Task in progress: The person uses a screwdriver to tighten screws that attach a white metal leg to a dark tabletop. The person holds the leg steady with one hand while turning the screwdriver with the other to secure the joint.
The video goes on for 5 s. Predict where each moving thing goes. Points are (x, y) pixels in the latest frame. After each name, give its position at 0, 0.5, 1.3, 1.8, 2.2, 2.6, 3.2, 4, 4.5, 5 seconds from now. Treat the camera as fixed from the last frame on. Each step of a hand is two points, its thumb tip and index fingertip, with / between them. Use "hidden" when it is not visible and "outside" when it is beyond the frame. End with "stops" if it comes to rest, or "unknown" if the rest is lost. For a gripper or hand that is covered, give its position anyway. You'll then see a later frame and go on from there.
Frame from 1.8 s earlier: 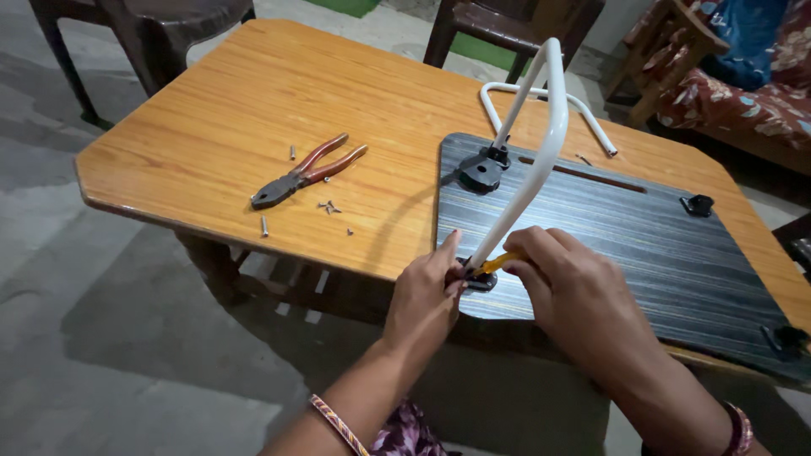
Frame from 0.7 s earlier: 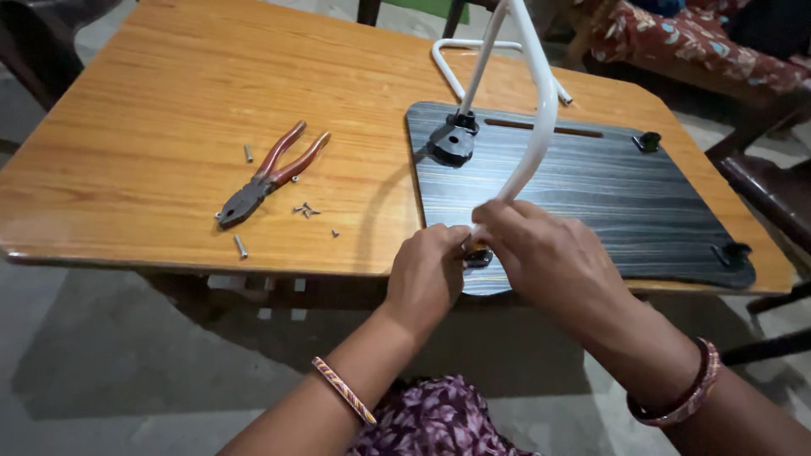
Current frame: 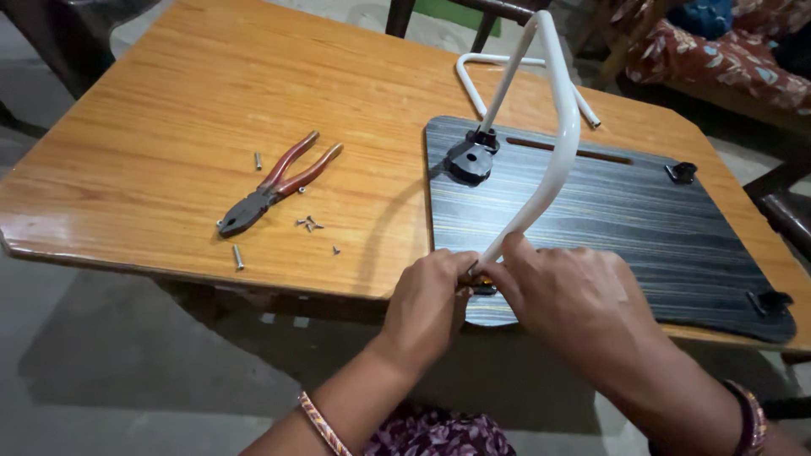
yellow-handled screwdriver: (488, 279) (508, 271) (491, 268) (489, 269) (478, 270) (483, 271) (476, 272) (492, 273) stops
white U-shaped metal leg: (568, 129) (563, 120) (558, 119) (561, 119) (560, 126) (567, 125) (562, 121) (547, 114) (527, 124) (530, 114)
left hand: (463, 288)/(477, 268) (471, 283)/(479, 245) (467, 287)/(482, 250) (463, 287)/(479, 251) (459, 277)/(485, 255) (454, 283)/(478, 254) (461, 272)/(485, 254) (462, 288)/(474, 258) (455, 288)/(469, 271) (454, 285)/(475, 261)
right hand: (483, 265)/(515, 259) (515, 267)/(535, 270) (491, 262)/(507, 246) (492, 263)/(499, 246) (509, 271)/(498, 252) (489, 261)/(512, 255) (470, 262)/(505, 254) (508, 269)/(523, 267) (487, 260)/(504, 246) (517, 270)/(502, 259)

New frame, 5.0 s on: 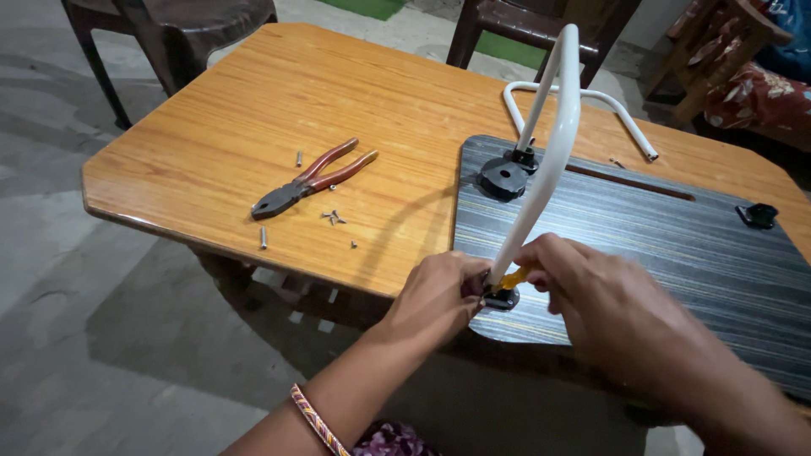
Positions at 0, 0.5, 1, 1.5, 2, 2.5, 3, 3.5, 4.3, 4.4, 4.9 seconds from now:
yellow-handled screwdriver: (516, 277) (508, 281) (523, 280) (509, 282) (515, 279) (513, 277) (505, 285) (521, 268) (501, 290) (504, 284) (530, 272)
white U-shaped metal leg: (568, 119) (568, 124) (563, 124) (566, 124) (565, 122) (566, 117) (556, 124) (533, 111) (559, 128) (559, 126) (548, 122)
left hand: (474, 295)/(499, 272) (480, 301)/(491, 285) (495, 304)/(496, 283) (479, 301)/(503, 277) (481, 295)/(501, 259) (467, 302)/(483, 237) (481, 302)/(496, 245) (480, 294)/(491, 273) (492, 298)/(506, 270) (489, 300)/(505, 280) (487, 300)/(492, 281)
right hand: (539, 278)/(524, 266) (498, 266)/(556, 300) (512, 295)/(530, 275) (503, 271)/(525, 258) (519, 279)/(534, 267) (517, 271)/(528, 259) (504, 260)/(531, 267) (546, 266)/(533, 244) (491, 264)/(530, 286) (498, 265)/(529, 287) (534, 278)/(535, 245)

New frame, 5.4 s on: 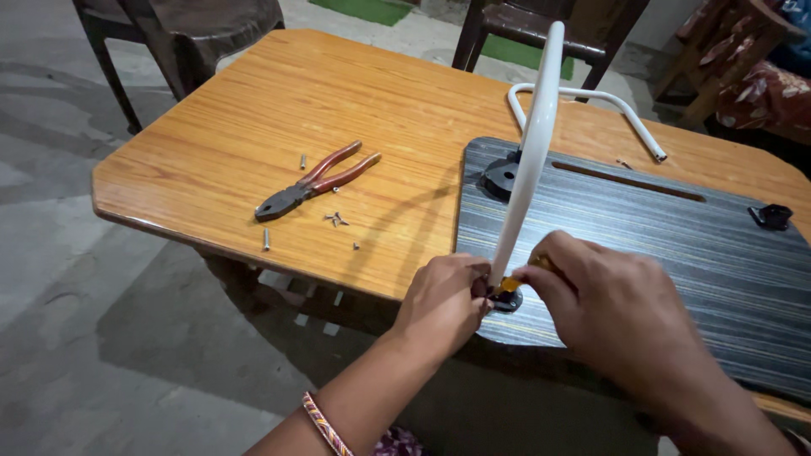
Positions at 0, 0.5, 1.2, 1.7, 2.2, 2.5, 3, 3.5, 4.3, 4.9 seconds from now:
yellow-handled screwdriver: (514, 281) (508, 283) (531, 280) (588, 263) (553, 221) (595, 244) (578, 233) (574, 234) (613, 306) (541, 288)
white U-shaped metal leg: (541, 122) (551, 126) (549, 120) (549, 118) (560, 133) (638, 143) (619, 127) (613, 128) (602, 123) (610, 127)
left hand: (488, 301)/(492, 279) (486, 304)/(500, 273) (487, 311)/(498, 274) (482, 307)/(493, 275) (486, 305)/(499, 280) (480, 297)/(504, 273) (464, 289)/(482, 276) (471, 295)/(487, 283) (473, 296)/(480, 286) (474, 298)/(479, 291)
right hand: (525, 276)/(555, 287) (489, 274)/(540, 297) (537, 276)/(553, 290) (616, 220)/(596, 231) (500, 212)/(518, 224) (545, 226)/(560, 237) (531, 222)/(545, 230) (529, 222)/(543, 229) (599, 218)/(586, 213) (601, 254)/(588, 258)

